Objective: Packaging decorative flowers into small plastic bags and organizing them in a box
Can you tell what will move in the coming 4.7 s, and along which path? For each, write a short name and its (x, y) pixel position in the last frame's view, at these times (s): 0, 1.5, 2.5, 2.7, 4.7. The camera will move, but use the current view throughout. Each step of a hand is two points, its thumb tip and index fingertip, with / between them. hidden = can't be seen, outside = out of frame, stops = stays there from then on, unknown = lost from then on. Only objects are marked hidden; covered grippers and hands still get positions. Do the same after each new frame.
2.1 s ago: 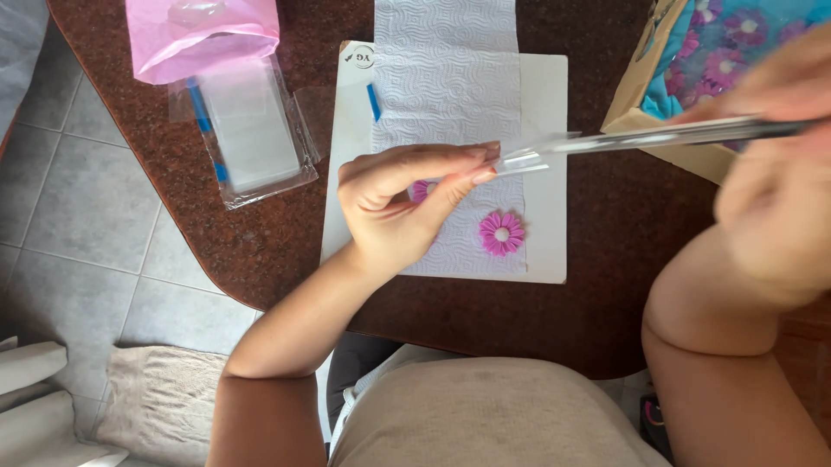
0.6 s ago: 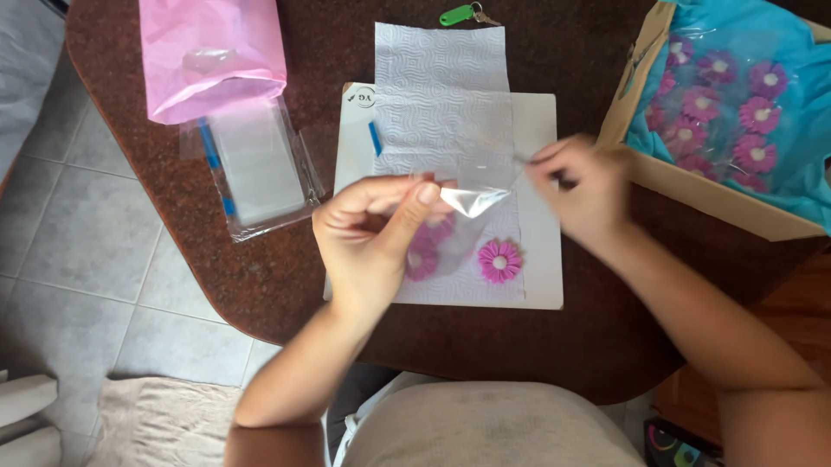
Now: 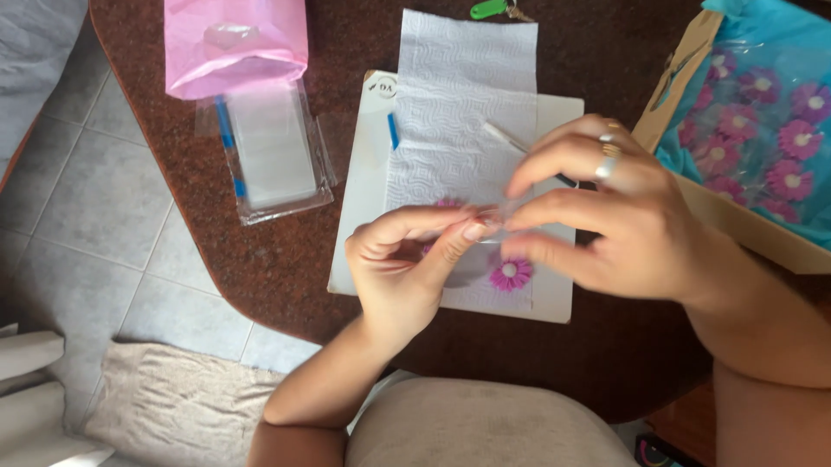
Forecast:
small clear plastic bag: (478, 240) (472, 198) (527, 195) (527, 200) hidden
pink decorative flower: (448, 206) (551, 181) (527, 181) (526, 197) hidden
left hand: (480, 231)/(470, 219) (416, 195)/(420, 221) (481, 198)/(476, 214) (460, 190)/(461, 214) (463, 270)/(476, 263)
right hand: (496, 251)/(513, 225) (543, 175)/(546, 172) (519, 166)/(537, 144) (522, 166)/(530, 163) unknown

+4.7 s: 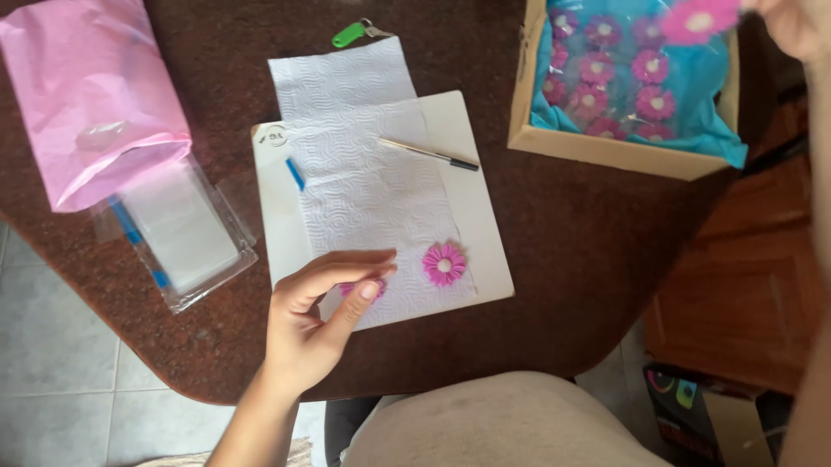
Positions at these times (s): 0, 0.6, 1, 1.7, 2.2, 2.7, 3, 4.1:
pink decorative flower: hidden (635, 85) hidden hidden hidden hidden (615, 113) (615, 113)
small clear plastic bag: hidden hidden hidden hidden (189, 248) (169, 181) (277, 218) (382, 267)
left hand: (375, 285)/(384, 274) (282, 303)/(293, 300) (179, 301)/(176, 299) (209, 280)/(192, 264) (210, 281)/(162, 259) (220, 271)/(193, 246) (260, 253)/(273, 241) (366, 258)/(349, 218)

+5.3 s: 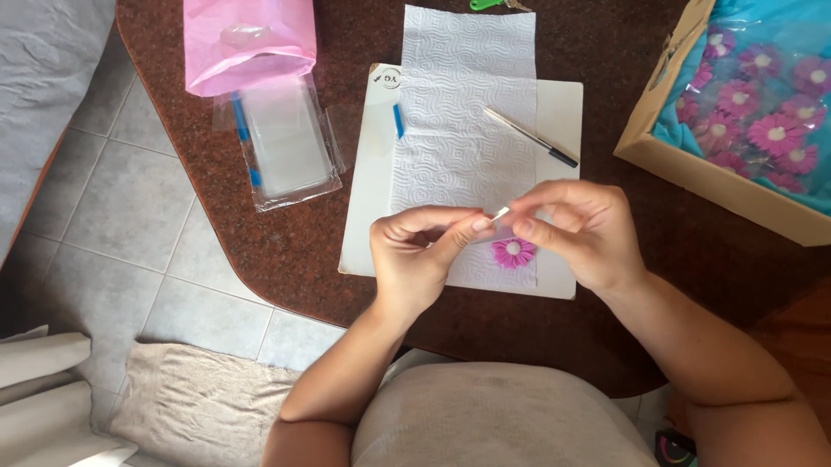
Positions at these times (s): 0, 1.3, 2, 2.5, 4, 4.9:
clear pen with black cap: (531, 136) (537, 131) (587, 167) (580, 177) (609, 162) (682, 139)
small clear plastic bag: (493, 236) (468, 217) (482, 217) (492, 229) (511, 197) (491, 202)
left hand: (488, 221)/(482, 212) (454, 188)/(449, 180) (465, 195)/(466, 176) (485, 203)/(472, 195) (535, 240)/(502, 181) (480, 211)/(473, 199)
right hand: (508, 225)/(507, 213) (552, 146)/(561, 136) (516, 167)/(515, 170) (501, 206)/(506, 191) (522, 164)/(539, 161) outside/(782, 102)

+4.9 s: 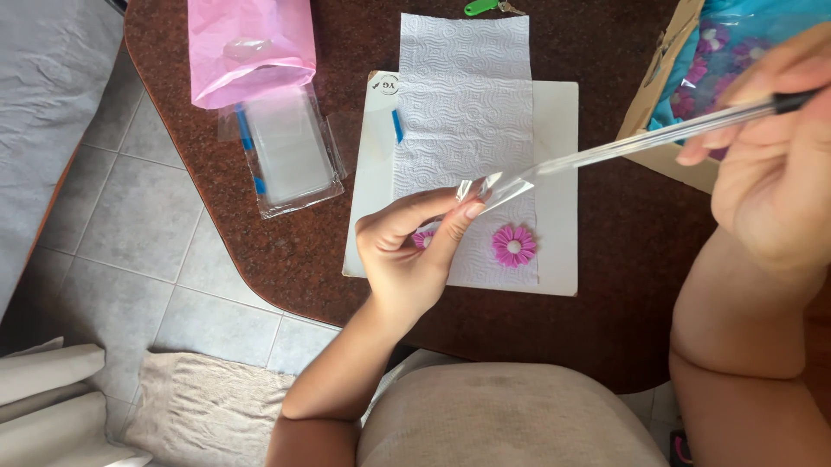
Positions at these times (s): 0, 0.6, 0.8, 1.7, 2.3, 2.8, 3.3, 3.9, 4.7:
clear pen with black cap: (669, 134) (539, 176) (516, 195) (504, 212) (574, 122) (484, 151) stops
small clear plastic bag: (487, 201) (483, 208) (483, 217) (482, 226) (457, 232) (440, 234) (467, 222) (480, 195) (535, 164)
pink decorative flower: (514, 245) (514, 245) (514, 245) (514, 245) (514, 245) (514, 245) (514, 245) (514, 245) (625, 188)
left hand: (477, 210)/(469, 198) (479, 218)/(472, 205) (495, 223)/(489, 202) (485, 201)/(492, 192) (432, 189)/(434, 179) (417, 185)/(419, 178) (469, 225)/(474, 192) (446, 171)/(456, 184) (484, 152)/(492, 163)
right hand: outside/(768, 94) (567, 143)/(574, 131) (530, 172)/(540, 164) (509, 217)/(510, 194) (660, 38)/(657, 50) (519, 155)/(495, 151) (492, 198)/(500, 191) (536, 198)/(525, 184) (627, 188)/(637, 167)

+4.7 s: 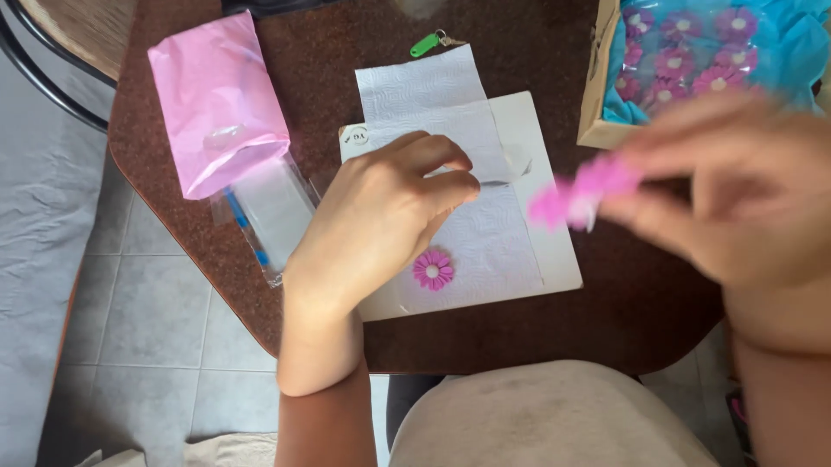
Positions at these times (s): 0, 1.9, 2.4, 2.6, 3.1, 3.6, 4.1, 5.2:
small clear plastic bag: (500, 188) (489, 205) (597, 102) (621, 79) (675, 28) hidden hidden hidden
pink decorative flower: (580, 195) (487, 219) (584, 111) (604, 89) (647, 41) hidden hidden hidden
left hand: (452, 188)/(462, 197) (502, 157)/(492, 109) (543, 173)/(526, 71) (532, 169)/(527, 110) (529, 171)/(525, 123) (284, 207)/(283, 202) (263, 263)/(272, 253) (305, 245)/(300, 239)
right hand: (582, 194)/(583, 176) (503, 182)/(489, 178) unknown

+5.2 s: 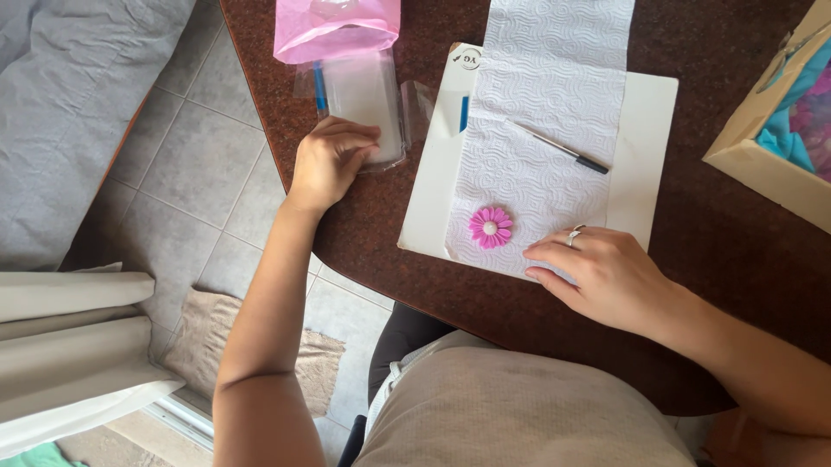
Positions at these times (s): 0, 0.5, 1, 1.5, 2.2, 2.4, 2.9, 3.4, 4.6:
small clear plastic bag: hidden hidden (369, 126) (372, 130) (401, 134) (518, 212) (579, 125) (554, 91) (557, 137)
left hand: (382, 151)/(379, 143) (379, 144)/(375, 143) (391, 160)/(383, 134) (374, 136)/(376, 130) (419, 134)/(431, 126) (544, 188)/(538, 178) (555, 128)/(530, 106) (517, 101)/(529, 95) (547, 123)/(542, 116)
right hand: (538, 268)/(530, 262) (536, 270)/(530, 265) (533, 270)/(527, 266) (533, 275)/(529, 269) (537, 251)/(535, 218) (529, 211)/(534, 166) (585, 130)/(588, 133) (580, 115)/(584, 87) (562, 122)/(565, 120)

